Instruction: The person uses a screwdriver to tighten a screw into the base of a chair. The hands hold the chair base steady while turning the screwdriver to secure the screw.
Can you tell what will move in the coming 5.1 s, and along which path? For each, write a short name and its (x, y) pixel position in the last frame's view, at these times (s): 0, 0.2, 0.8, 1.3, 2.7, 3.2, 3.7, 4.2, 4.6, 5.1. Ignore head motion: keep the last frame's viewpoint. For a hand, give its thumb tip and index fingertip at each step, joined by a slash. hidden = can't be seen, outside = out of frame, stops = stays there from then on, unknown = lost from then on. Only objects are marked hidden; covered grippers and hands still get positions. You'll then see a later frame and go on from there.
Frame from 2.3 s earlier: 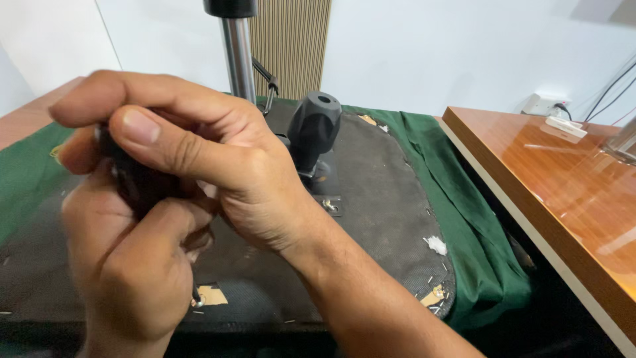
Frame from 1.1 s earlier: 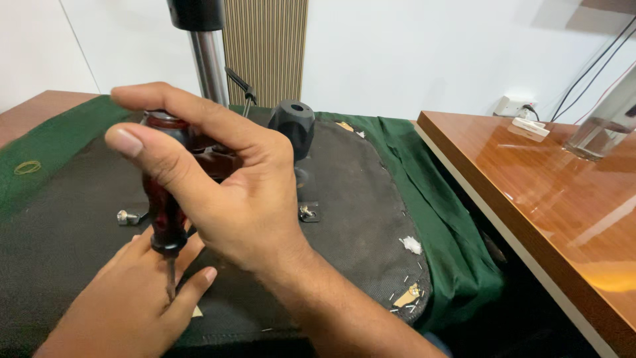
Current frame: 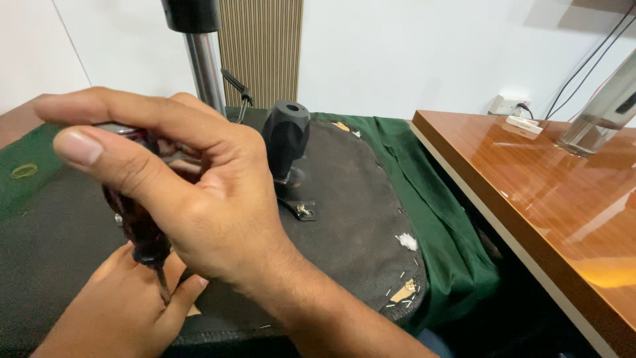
red and black handled screwdriver: (139, 225) (158, 212) (155, 216) (174, 208) (154, 214) (164, 213) (181, 210) (178, 209) (178, 212) (152, 225)
left hand: (199, 282)/(187, 263) (205, 278)/(198, 235) (207, 275)/(188, 255) (205, 273)/(199, 233) (203, 275)/(200, 231) (203, 274)/(179, 292) (201, 273)/(194, 245) (198, 275)/(195, 244) (201, 271)/(194, 241) (206, 269)/(190, 274)
right hand: (116, 127)/(99, 128) (142, 126)/(107, 127) (134, 128)/(115, 126) (153, 118)/(135, 111) (143, 126)/(101, 118) (121, 141)/(124, 126) (138, 129)/(168, 113) (128, 124)/(166, 105) (125, 124)/(162, 108) (71, 148)/(117, 109)

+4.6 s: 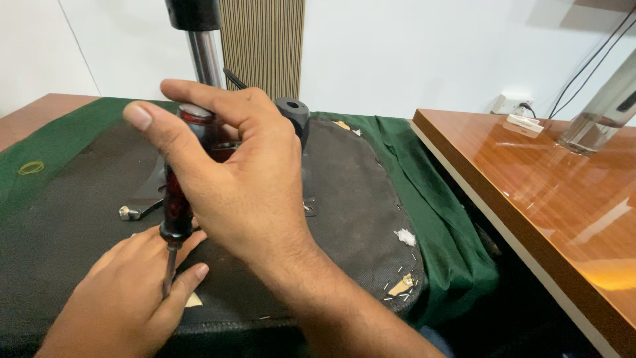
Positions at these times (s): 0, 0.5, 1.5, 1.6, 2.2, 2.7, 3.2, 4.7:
red and black handled screwdriver: (178, 202) (153, 212) (159, 206) (157, 206) (143, 202) (160, 203) (170, 205) (187, 204)
left hand: (202, 266)/(195, 236) (206, 263)/(190, 269) (185, 273)/(176, 263) (187, 273)/(180, 259) (191, 278)/(195, 247) (182, 268)/(210, 246) (168, 271)/(190, 257) (202, 270)/(203, 234)
right hand: (127, 114)/(163, 101) (75, 134)/(119, 100) (82, 123)/(132, 98) (82, 123)/(131, 99) (111, 135)/(86, 114) (132, 127)/(115, 121) (136, 135)/(130, 114) (172, 123)/(161, 119)

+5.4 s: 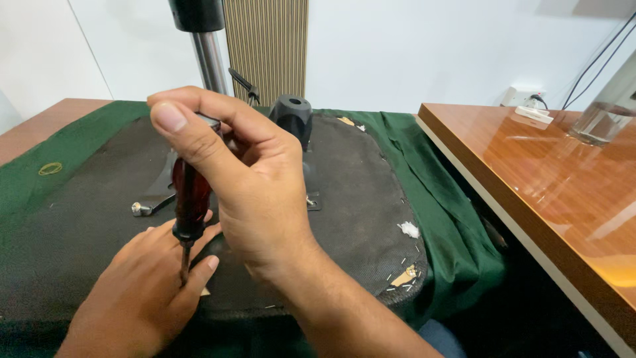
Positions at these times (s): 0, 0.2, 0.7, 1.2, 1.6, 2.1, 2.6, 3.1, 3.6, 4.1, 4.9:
left hand: (212, 261)/(216, 230) (213, 258)/(217, 220) (212, 259)/(212, 231) (215, 259)/(216, 228) (215, 260)/(220, 225) (209, 265)/(202, 248) (214, 260)/(219, 227) (211, 262)/(206, 247) (212, 261)/(210, 237) (211, 258)/(214, 229) (215, 259)/(219, 230)
right hand: (176, 121)/(160, 115) (201, 111)/(164, 117) (191, 119)/(177, 104) (190, 123)/(171, 116) (182, 125)/(168, 114) (170, 117)/(149, 114) (183, 136)/(158, 120) (162, 129)/(156, 106) (170, 122)/(161, 106) (197, 123)/(173, 117) (179, 133)/(165, 127)

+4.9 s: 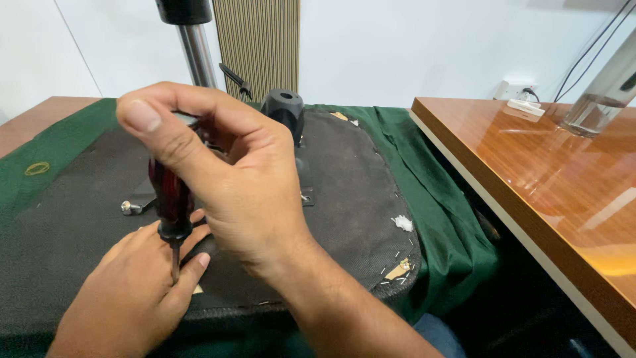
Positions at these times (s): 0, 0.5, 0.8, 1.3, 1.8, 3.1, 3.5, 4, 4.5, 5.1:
right hand: (155, 128)/(142, 123) (157, 123)/(147, 104) (174, 120)/(146, 110) (167, 118)/(149, 115) (158, 128)/(152, 122) (152, 142)/(140, 132) (174, 115)/(142, 117) (158, 132)/(146, 132) (169, 129)/(150, 130) (196, 124)/(156, 133)

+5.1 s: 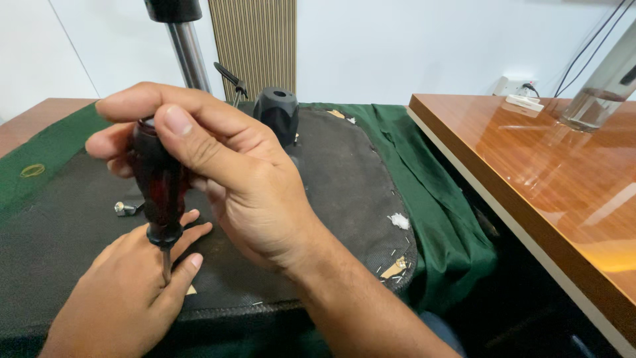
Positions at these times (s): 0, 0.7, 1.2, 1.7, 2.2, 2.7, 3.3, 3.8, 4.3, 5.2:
red and black handled screwdriver: (161, 199) (166, 199) (165, 204) (161, 202) (154, 205) (161, 200) (170, 195) (173, 193) (162, 195) (175, 189)
left hand: (195, 259)/(202, 229) (197, 259)/(204, 229) (197, 258)/(202, 227) (198, 262)/(205, 232) (197, 259)/(204, 229) (202, 257)/(205, 230) (195, 259)/(194, 230) (192, 258)/(197, 230) (193, 260)/(196, 228) (190, 264)/(187, 229)
right hand: (187, 126)/(147, 135) (180, 128)/(146, 135) (141, 141)/(127, 137) (146, 138)/(126, 142) (147, 150)/(125, 153) (144, 134)/(126, 141) (143, 131)/(135, 118) (169, 144)/(147, 127) (173, 144)/(147, 135) (167, 139)/(153, 121)

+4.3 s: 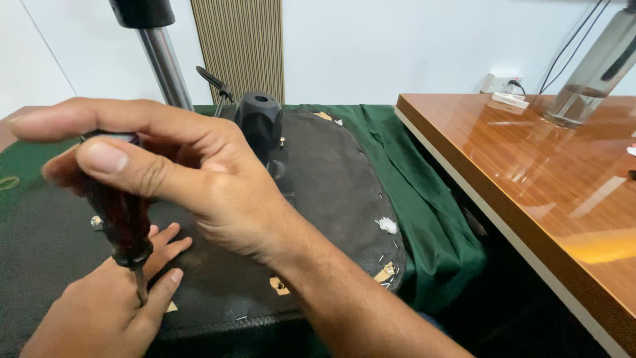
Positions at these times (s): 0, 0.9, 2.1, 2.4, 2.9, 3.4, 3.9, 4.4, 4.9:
red and black handled screwdriver: (123, 221) (141, 211) (152, 210) (142, 212) (140, 215) (162, 213) (148, 212) (146, 211) (127, 212)
left hand: (176, 277)/(178, 243) (172, 281)/(169, 244) (176, 278)/(177, 253) (177, 278)/(178, 249) (176, 281)/(176, 246) (170, 284)/(176, 256) (175, 277)/(178, 250) (175, 278)/(173, 246) (177, 278)/(181, 247)
right hand: (133, 166)/(105, 157) (129, 160)/(115, 140) (132, 147)/(117, 133) (114, 156)/(104, 132) (137, 167)/(107, 155) (159, 144)/(139, 133) (137, 154)/(125, 137) (145, 161)/(121, 143) (142, 136)/(113, 133)

